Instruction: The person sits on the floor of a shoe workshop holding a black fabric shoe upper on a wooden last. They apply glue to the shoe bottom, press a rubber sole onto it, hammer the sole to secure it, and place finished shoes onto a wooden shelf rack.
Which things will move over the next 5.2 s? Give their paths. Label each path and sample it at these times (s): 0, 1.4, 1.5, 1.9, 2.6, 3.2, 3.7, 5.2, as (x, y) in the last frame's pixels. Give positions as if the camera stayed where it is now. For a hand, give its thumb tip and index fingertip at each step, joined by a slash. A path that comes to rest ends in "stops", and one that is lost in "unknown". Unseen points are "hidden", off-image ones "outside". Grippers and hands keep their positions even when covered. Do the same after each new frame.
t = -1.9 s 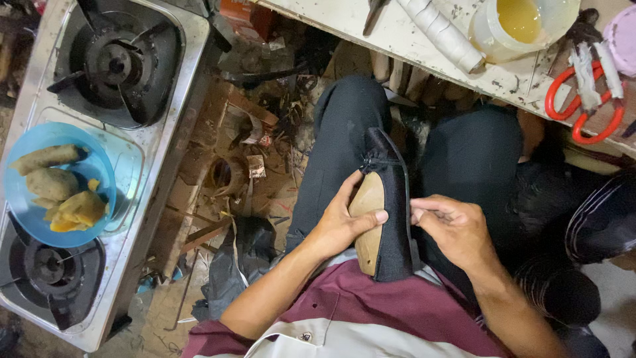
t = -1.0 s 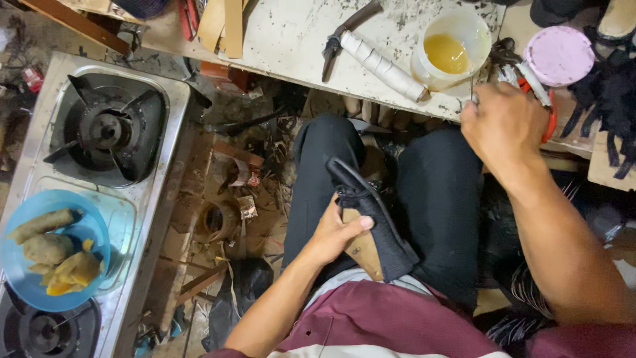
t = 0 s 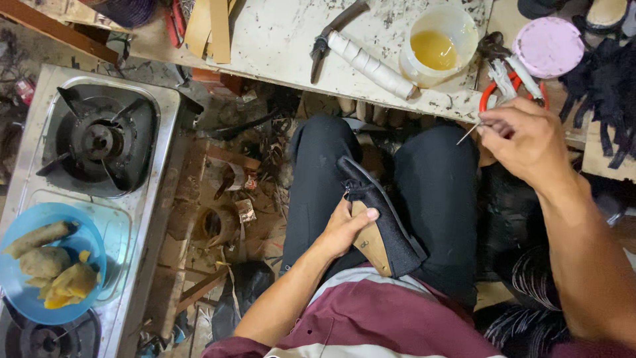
thin metal glue applicator stick: (468, 133) (486, 112) (482, 107) (469, 87) (443, 47) (449, 42) (473, 52) (487, 96)
left hand: (374, 213)/(372, 190) (377, 200)/(373, 189) (377, 201)/(372, 189) (386, 214)/(373, 186) (390, 215)/(373, 187) (388, 212)/(373, 185) (388, 212)/(373, 183) (389, 206)/(375, 192)
right hand: (484, 130)/(485, 118) (494, 130)/(484, 118) (486, 143)/(482, 114) (505, 92)/(501, 85) (460, 48)/(460, 42) (467, 43)/(470, 35) (502, 41)/(498, 45) (416, 235)/(421, 224)

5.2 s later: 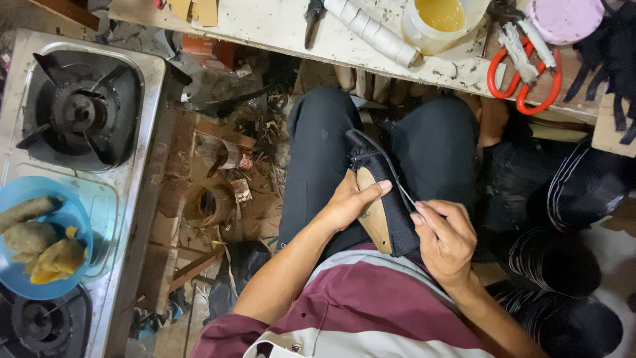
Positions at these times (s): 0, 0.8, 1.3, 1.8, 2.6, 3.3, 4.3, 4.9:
black fabric shoe on wooden last: (383, 195) (382, 195) (380, 195) (381, 195) (382, 196) (382, 195) (329, 170) (331, 167)
thin metal glue applicator stick: (495, 63) (412, 196) (394, 210) (409, 209) (410, 210) (422, 219) (474, 4) (382, 165)
left hand: (386, 184)/(372, 170) (386, 184)/(370, 174) (387, 184)/(371, 170) (386, 184)/(371, 170) (388, 184)/(371, 169) (387, 185)/(373, 165) (323, 163)/(313, 143) (324, 159)/(311, 145)
right hand: (414, 213)/(419, 201) (411, 225)/(416, 216) (417, 226)/(423, 218) (415, 232)/(419, 223) (416, 232)/(419, 223) (436, 235)/(437, 227) (513, 3)/outside (400, 171)/(397, 162)

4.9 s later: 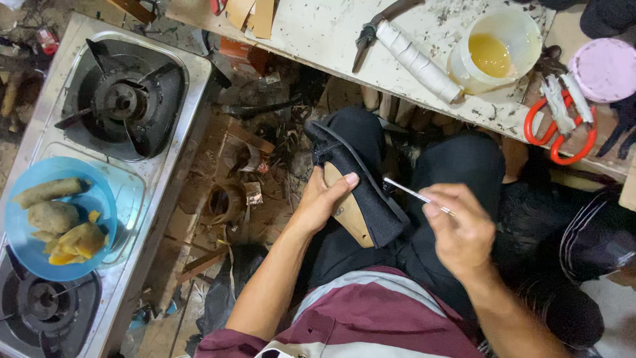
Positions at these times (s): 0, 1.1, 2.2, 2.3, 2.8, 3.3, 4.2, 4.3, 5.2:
black fabric shoe on wooden last: (356, 187) (354, 187) (354, 188) (354, 188) (354, 187) (353, 185) (353, 197) (358, 203) (413, 191)
thin metal glue applicator stick: (412, 194) (389, 210) (378, 189) (376, 187) (388, 209) (429, 214) hidden hidden hidden
left hand: (351, 178)/(337, 162) (352, 176)/(341, 157) (356, 178)/(342, 163) (355, 177)/(342, 162) (353, 176)/(343, 163) (350, 175)/(341, 161) (346, 191)/(343, 167) (352, 199)/(349, 172) (374, 162)/(370, 120)
right hand: (430, 202)/(427, 193) (398, 233)/(400, 222) (387, 211)/(389, 199) (385, 210)/(387, 199) (399, 232)/(399, 222) (441, 238)/(443, 226) (436, 185)/(440, 167) (411, 211)/(414, 187) (414, 248)/(457, 192)

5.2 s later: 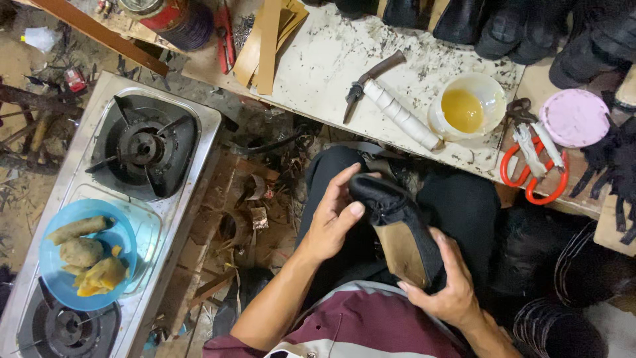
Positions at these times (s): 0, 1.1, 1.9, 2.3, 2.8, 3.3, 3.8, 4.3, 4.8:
black fabric shoe on wooden last: (399, 231) (417, 239) (418, 240) (420, 248) (416, 233) (416, 221) (391, 261) (396, 229) (400, 223)
left hand: (362, 207)/(359, 167) (353, 184)/(368, 172) (367, 229)/(365, 167) (377, 230)/(369, 169) (360, 219)/(358, 153) (371, 218)/(350, 156) (379, 267)/(397, 203) (385, 205)/(390, 176) (399, 206)/(400, 170)
right hand: (404, 281)/(440, 232) (475, 254)/(427, 239) (480, 255)/(430, 242) (477, 266)/(425, 251) (468, 253)/(426, 232) (466, 246)/(427, 222) (435, 225)/(417, 220) (423, 207)/(429, 175) (427, 210)/(428, 178)

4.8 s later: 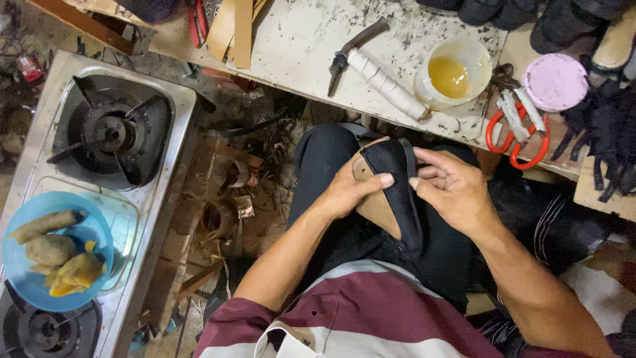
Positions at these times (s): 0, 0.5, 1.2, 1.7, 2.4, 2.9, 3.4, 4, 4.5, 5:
black fabric shoe on wooden last: (390, 197) (388, 192) (391, 203) (405, 185) (379, 170) (392, 176) (429, 200) (336, 142) (404, 199) (319, 151)
left hand: (388, 179)/(387, 143) (388, 159)/(394, 146) (393, 171)/(397, 156) (408, 234)/(440, 217) (383, 219)/(389, 190) (384, 227)/(375, 184) (381, 233)/(385, 192) (305, 170)/(342, 146) (352, 211)/(393, 204) (286, 170)/(311, 145)
right hand: (416, 183)/(416, 150) (463, 164)/(465, 151) (422, 197)/(417, 192) (438, 221)/(430, 187) (418, 244)/(421, 202) (448, 198)/(455, 164) (466, 189)/(480, 158) (411, 187)/(410, 168) (449, 179)/(431, 142) (445, 173)/(440, 144)

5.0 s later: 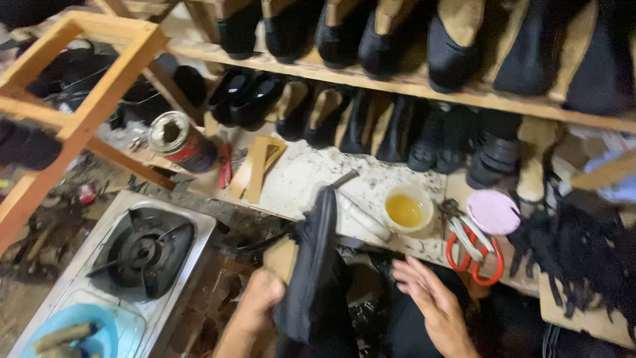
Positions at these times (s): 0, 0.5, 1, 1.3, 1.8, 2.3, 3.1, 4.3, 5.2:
black fabric shoe on wooden last: (303, 268) (160, 21) (193, 1) (198, 26) stops
translucent plastic cup of yellow glue: (407, 209) (407, 209) (407, 209) (407, 209) (407, 209) (407, 209) (407, 209) (401, 200) (416, 190)
left hand: (277, 284)/(300, 262) (168, 18)/(140, 6) outside (216, 85)/(188, 59) (305, 203)/(300, 181) (260, 183)/(249, 158) (263, 181)/(253, 184) (343, 274)/(345, 259) (346, 277)/(349, 263)
right hand: (417, 287)/(412, 260) (397, 288)/(400, 268) (399, 293)/(401, 280) (402, 303)/(404, 291) (402, 308)/(404, 297) (399, 306)/(401, 294) (399, 306)/(401, 295) (389, 222)/(412, 182) outside

